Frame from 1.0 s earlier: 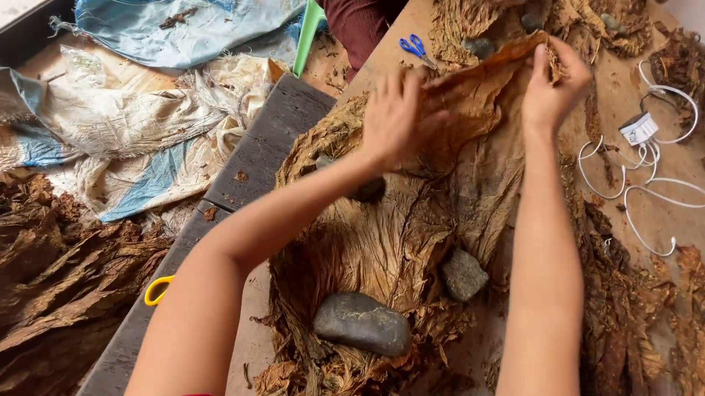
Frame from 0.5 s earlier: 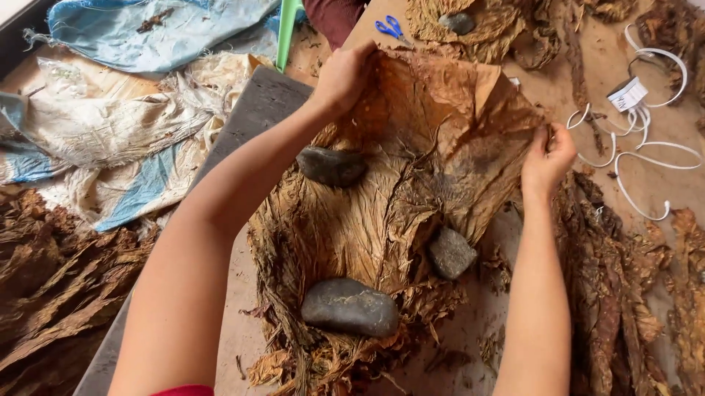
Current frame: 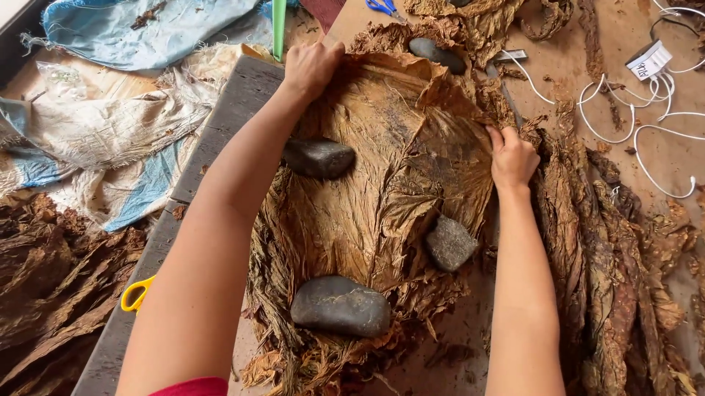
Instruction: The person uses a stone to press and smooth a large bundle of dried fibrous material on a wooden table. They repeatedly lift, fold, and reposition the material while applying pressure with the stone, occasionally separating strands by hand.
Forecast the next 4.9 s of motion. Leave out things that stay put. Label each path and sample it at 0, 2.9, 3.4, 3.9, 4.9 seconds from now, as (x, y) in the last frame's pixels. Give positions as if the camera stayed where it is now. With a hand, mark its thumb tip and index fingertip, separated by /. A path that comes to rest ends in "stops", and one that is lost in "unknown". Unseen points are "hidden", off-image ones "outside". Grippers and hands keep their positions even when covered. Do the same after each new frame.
broad spread-out dried tobacco leaf: (408, 148) hidden hidden (383, 151) (383, 169)

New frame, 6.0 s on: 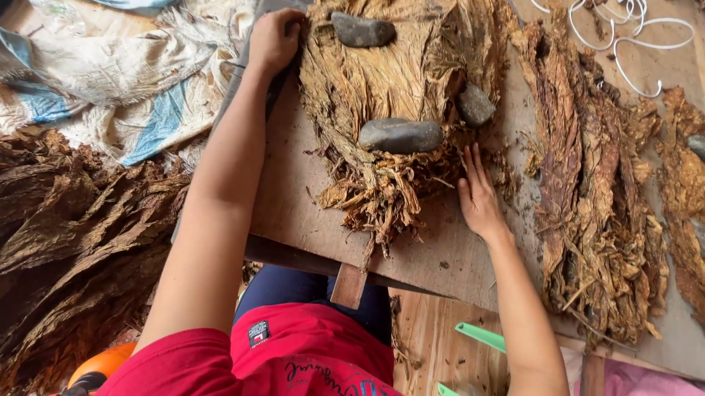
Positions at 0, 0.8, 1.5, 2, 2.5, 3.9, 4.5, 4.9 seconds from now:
large smooth grey stone: (400, 136) (400, 136) (378, 140) (386, 132) (370, 134) (393, 142) stops
dark angular oblong stone: (362, 30) (362, 30) (362, 30) (362, 30) (362, 30) outside outside outside
broad spread-out dried tobacco leaf: (399, 61) (403, 57) (391, 55) (368, 57) (375, 52) (380, 40) (392, 38) (399, 54)
left hand: (297, 25)/(306, 13) (346, 53)/(334, 38) (334, 46)/(329, 36) (319, 80)/(337, 74) (308, 39)/(315, 35) (345, 50)/(339, 44) outside outside
right hand: (461, 176)/(468, 144) (477, 174)/(481, 151) (349, 161)/(362, 128) (362, 147)/(368, 112) (322, 145)/(343, 107) outside outside/(407, 0) (391, 8)/(399, 2)

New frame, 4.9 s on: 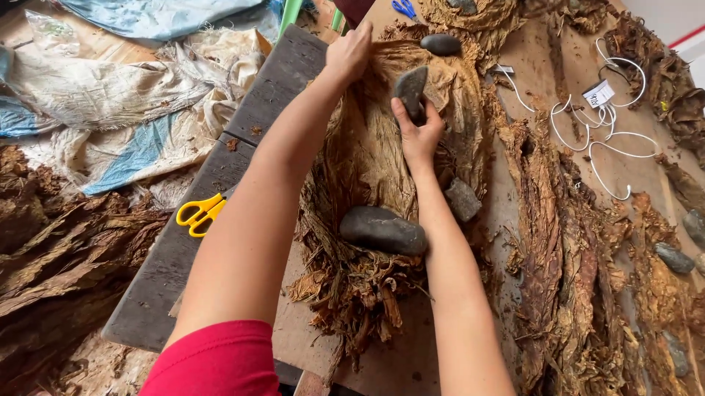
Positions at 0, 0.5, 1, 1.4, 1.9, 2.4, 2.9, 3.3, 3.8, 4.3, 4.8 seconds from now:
dark angular oblong stone: (410, 92) (370, 111) (370, 109) (364, 106) stops
long crumpled dried tobacco leaf: hidden hidden hidden hidden hidden hidden (563, 225) (549, 248) (563, 246) (540, 248) (530, 239)
left hand: (357, 45)/(364, 39) (363, 56)/(349, 50) (351, 115)/(338, 114) (342, 106)/(337, 95) (336, 132)/(330, 105) (383, 170)/(388, 133) stops
right hand: (395, 103)/(402, 96) (365, 121)/(374, 100) (383, 113)/(397, 105) (381, 114)/(392, 103) (378, 115)/(385, 100) (373, 113)/(380, 98) (517, 172)/(527, 162) (541, 255)/(560, 257) (583, 248)/(585, 260) (531, 261)/(561, 260) (535, 253)/(549, 247)

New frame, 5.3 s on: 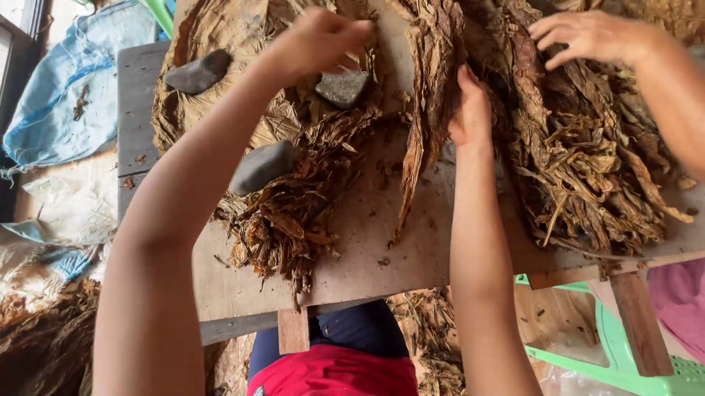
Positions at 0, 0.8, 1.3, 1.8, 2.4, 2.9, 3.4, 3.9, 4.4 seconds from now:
long crumpled dried tobacco leaf: (434, 82) (364, 29) (345, 41) (319, 26) (353, 46) (344, 51) (305, 14) (260, 28) (246, 40)
left hand: (361, 25)/(356, 53) (391, 60)/(344, 38) (344, 107)/(363, 92) (320, 61)/(307, 74) (335, 129)/(362, 82) (346, 114)/(351, 93) (235, 36)/(283, 36) (214, 68)/(203, 46) (252, 89)/(228, 79)
right hand: (461, 63)/(454, 57) (384, 84)/(385, 84) (395, 80)/(397, 83) (405, 101)/(394, 93) (408, 97)/(406, 86) (404, 97)/(390, 82) (304, 7)/(292, 3) outside (244, 152)/(243, 122)

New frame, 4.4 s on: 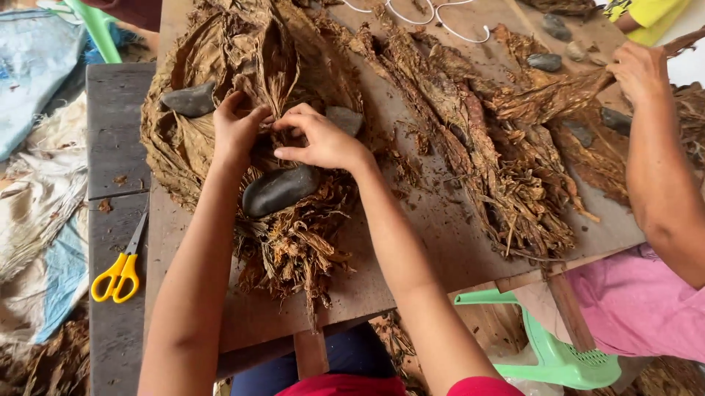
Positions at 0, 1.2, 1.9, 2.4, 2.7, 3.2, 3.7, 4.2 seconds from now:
large smooth grey stone: (281, 190) (274, 189) (344, 73) (271, 128) (266, 165) (260, 178) stops
long crumpled dried tobacco leaf: (262, 61) (256, 69) (283, 79) (263, 75) (265, 94) (267, 84) stops
left hand: (270, 103)/(239, 92) (256, 102)/(225, 76) (322, 143)/(269, 106) (272, 168)/(233, 129) (264, 199)/(233, 147) (258, 210)/(230, 161) (224, 183)/(227, 168) (230, 177)/(219, 163)
right hand: (276, 154)/(273, 129) (268, 215)/(280, 173) (360, 57)/(333, 59) (256, 161)/(262, 110) (265, 197)/(262, 154) (259, 198)/(259, 161) (251, 211)/(253, 156) (252, 206)/(248, 153)

